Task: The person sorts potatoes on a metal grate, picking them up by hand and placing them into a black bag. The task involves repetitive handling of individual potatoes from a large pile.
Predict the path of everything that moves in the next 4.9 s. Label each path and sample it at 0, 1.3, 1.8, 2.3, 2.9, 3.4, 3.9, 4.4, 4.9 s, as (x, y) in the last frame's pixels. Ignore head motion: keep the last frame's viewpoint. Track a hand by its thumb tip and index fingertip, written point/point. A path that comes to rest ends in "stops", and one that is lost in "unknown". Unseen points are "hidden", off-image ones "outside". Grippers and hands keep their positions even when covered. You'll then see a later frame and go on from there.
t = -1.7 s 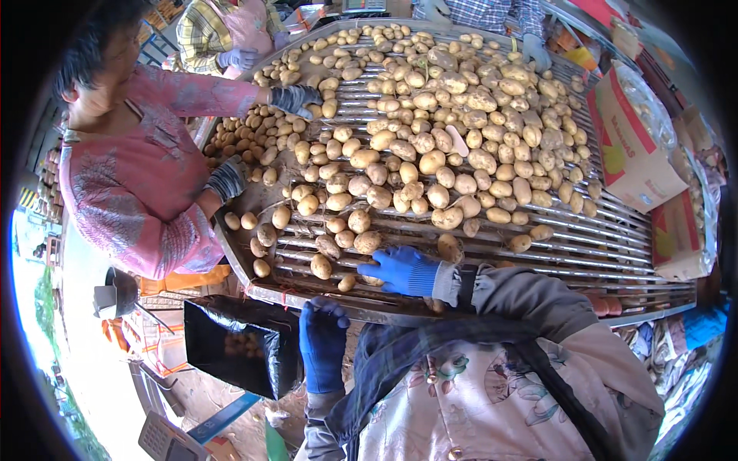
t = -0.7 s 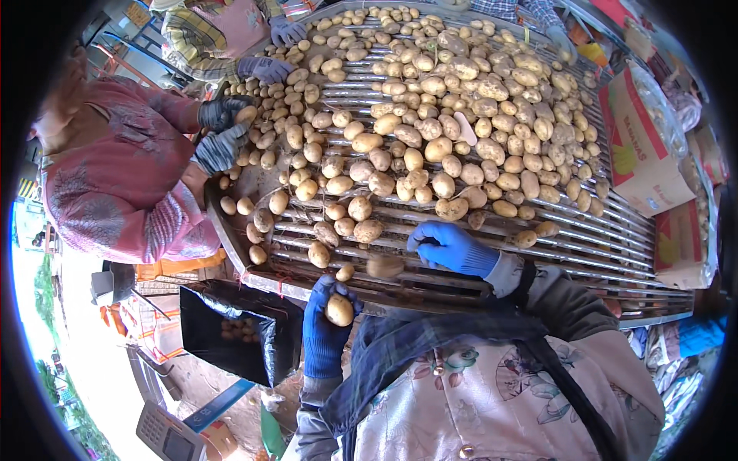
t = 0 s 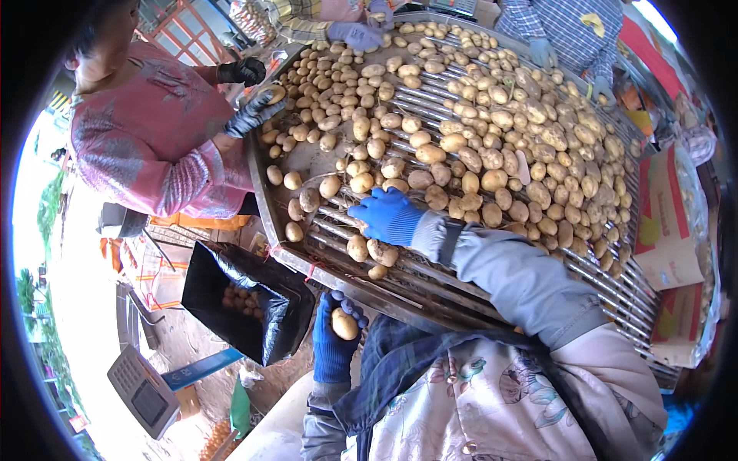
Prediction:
small smooth yellow potato: (344, 324) (359, 309) (392, 300) hidden hidden (309, 289) (212, 300) hidden hidden
long knobbly potato: hidden (380, 258) (389, 260) (387, 256) (389, 263) (294, 254) (195, 285) hidden hidden
damaged brown potato: (382, 251) (410, 280) (418, 280) hidden hidden (408, 265) (372, 256) (364, 256) (446, 241)
left hand: (323, 296)/(337, 298) (348, 282)/(362, 272) (396, 274)/(393, 254) (399, 274)/(373, 244) (406, 284)/(384, 259) (276, 269)/(302, 251) (190, 293)/(198, 279) (164, 276)/(169, 264) (298, 243)/(304, 245)
right hand: (368, 229)/(358, 214) (389, 264)/(372, 252) (392, 252)/(383, 236) (381, 277)/(384, 241) (389, 261)/(395, 254) (412, 251)/(399, 257) (372, 245)/(364, 242) (371, 243)/(359, 242) (463, 261)/(451, 223)

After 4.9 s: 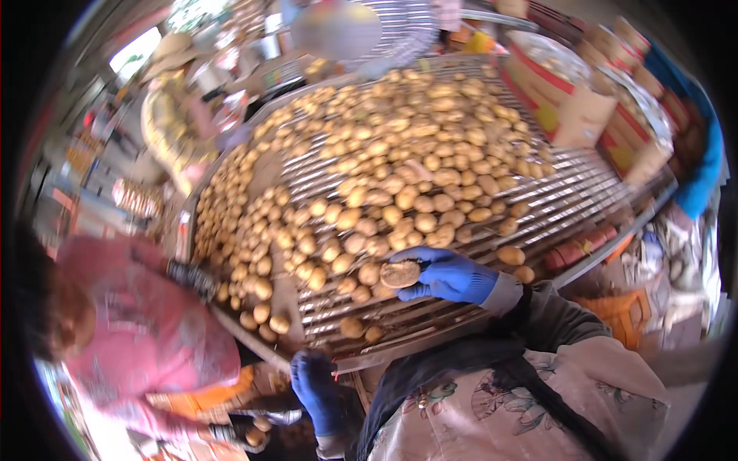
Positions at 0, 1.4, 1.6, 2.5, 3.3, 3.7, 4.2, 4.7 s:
large oval tan potato: hidden hidden hidden (431, 242) (372, 315) (364, 335) (384, 327) (386, 317)
plump golden potato: hidden hidden hidden hidden hidden (395, 211) (393, 227) (377, 276)
left hand: (304, 360)/(310, 358) (452, 253)/(444, 245) (427, 265)/(420, 258) (368, 328)/(364, 328) (352, 305)/(358, 291) (338, 318)/(355, 311) (355, 298)/(370, 284) (351, 282)/(364, 262)
right hand: (422, 276)/(393, 259) (669, 270)/(668, 271) (633, 252)/(632, 250) (441, 185)/(446, 172) (392, 231)/(390, 211) (397, 212)/(386, 201) (400, 216)/(378, 223) (390, 237)/(374, 235)

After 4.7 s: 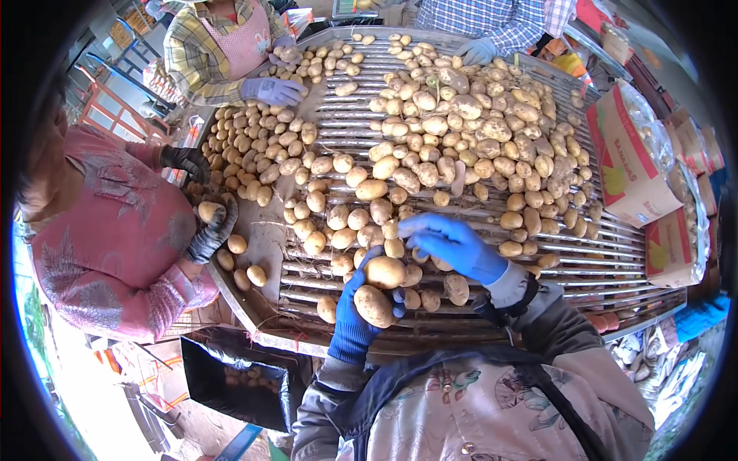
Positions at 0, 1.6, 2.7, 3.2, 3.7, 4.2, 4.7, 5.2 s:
large oval tan potato: (374, 305) (340, 336) (339, 333) (337, 324) (342, 325) (341, 327) (338, 329) (327, 320)
plump golden potato: (385, 272) (343, 303) (342, 300) (348, 293) (351, 296) (351, 296) (347, 298) (338, 292)
handful of blemished potatoes: hidden (404, 179) (416, 194) (459, 236) (450, 232) (397, 185) (405, 186) (455, 251)
left hand: (355, 268)/(377, 249) (344, 315)/(335, 285) (336, 306)/(332, 284) (304, 292)/(337, 271) (307, 295)/(339, 276) (309, 295)/(339, 276) (306, 299)/(335, 279) (295, 298)/(328, 282)
right hand: (419, 241)/(402, 229) (412, 187)/(404, 168) (404, 201)/(406, 187) (453, 206)/(440, 205) (439, 199)/(424, 202) (365, 163)/(367, 168) (386, 157)/(376, 164) (448, 226)/(425, 229)

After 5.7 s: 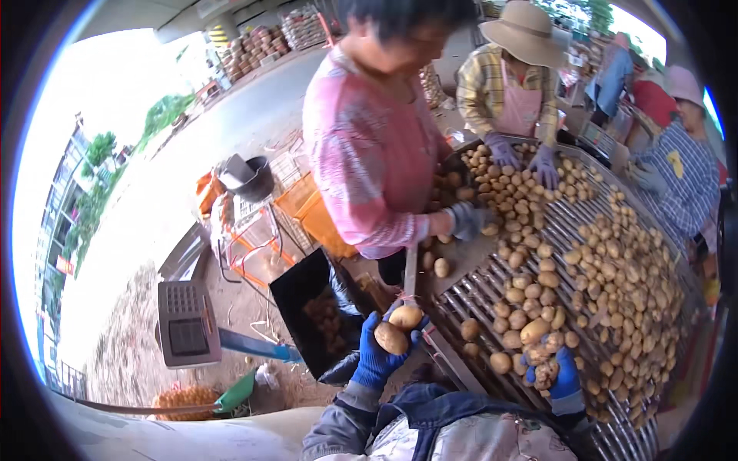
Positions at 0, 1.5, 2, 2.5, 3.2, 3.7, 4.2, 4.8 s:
handful of blemished potatoes: (544, 364) (560, 385) (591, 435) (592, 439) hidden hidden hidden hidden
smooth oval yellow potato: (535, 331) (558, 357) (588, 388) (605, 417) hidden hidden hidden hidden
left hand: (373, 310)/(403, 298) (540, 361)/(553, 332) (592, 387)/(592, 384) (597, 421)/(609, 401) (629, 392)/(611, 406) (625, 391)/(612, 419) (618, 388)/(605, 410) (596, 387)/(588, 402)
right hand: (563, 344)/(548, 346) (557, 392)/(558, 371) (595, 434)/(599, 411) (593, 444)/(595, 429) unknown

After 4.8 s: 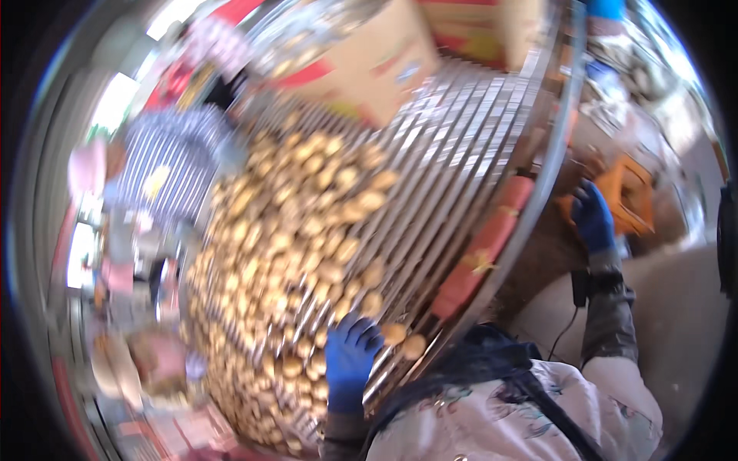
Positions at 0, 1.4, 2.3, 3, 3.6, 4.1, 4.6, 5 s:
large pinkish potato: hidden (301, 355) (326, 387) (332, 414) (329, 431) (342, 438) (346, 449) (340, 445)
oblong golden-brown potato: hidden (376, 349) (376, 349) (376, 349) (376, 346) (306, 419) (325, 438) (326, 438)
round pale potato: hidden hidden hidden hidden hidden (296, 392) (323, 391) (313, 426)
left hand: (332, 332)/(356, 320) (298, 409)/(306, 388) (337, 392)/(318, 382) (310, 403)/(338, 404) (310, 423)/(317, 422) (318, 432)/(325, 403) (321, 444)/(324, 427) (316, 439)/(318, 415)
right hand: (593, 184)/(583, 179) (308, 355)/(297, 338) (310, 378)/(318, 375) (316, 403)/(314, 393) (386, 350)/(373, 329) (326, 416)/(303, 399) (330, 396)/(315, 387) (321, 429)/(303, 417)

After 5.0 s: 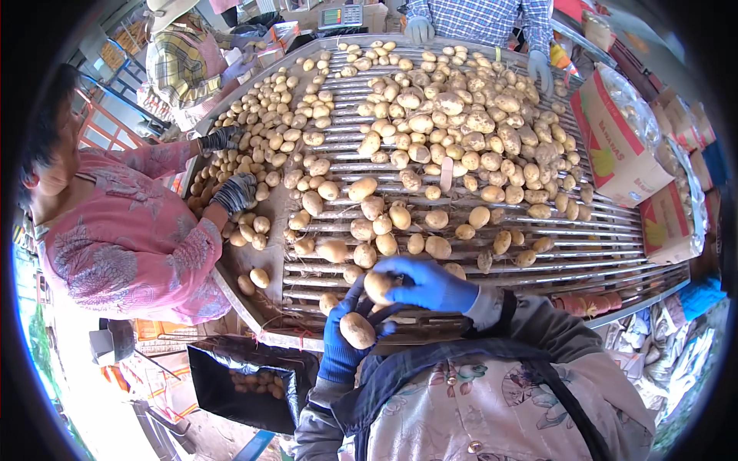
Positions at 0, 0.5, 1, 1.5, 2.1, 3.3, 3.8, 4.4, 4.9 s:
large pinkish potato: (357, 330) (333, 337) (336, 337) (334, 334) hidden (350, 273) (349, 279) (361, 275) (345, 281)
oblong golden-brown potato: (343, 308) (339, 310) (343, 309) (340, 307) (337, 304) (357, 240) (359, 247) (370, 243) (352, 246)
large dirt-speckled potato: hidden hidden hidden hidden hidden (384, 245) (390, 258) (400, 259) (381, 270)
lumpy mottled potato: hidden hidden hidden hidden hidden hidden (475, 130) (391, 228) (383, 240)
left hand: (343, 300)/(363, 278) (318, 301)/(339, 292) (317, 302)/(340, 290) (312, 304)/(340, 293) (315, 301)/(345, 293) (357, 242)/(372, 230) (336, 243)/(376, 231) (362, 241)/(390, 233) (390, 267)/(369, 240)
right hand: (390, 299)/(377, 268) (426, 294)/(424, 232) (301, 241)/(303, 185) (387, 171)/(404, 142) (406, 159)/(411, 128) (380, 215)/(377, 209) (476, 140)/(479, 113) (389, 226)/(383, 212) (490, 150)/(494, 130)

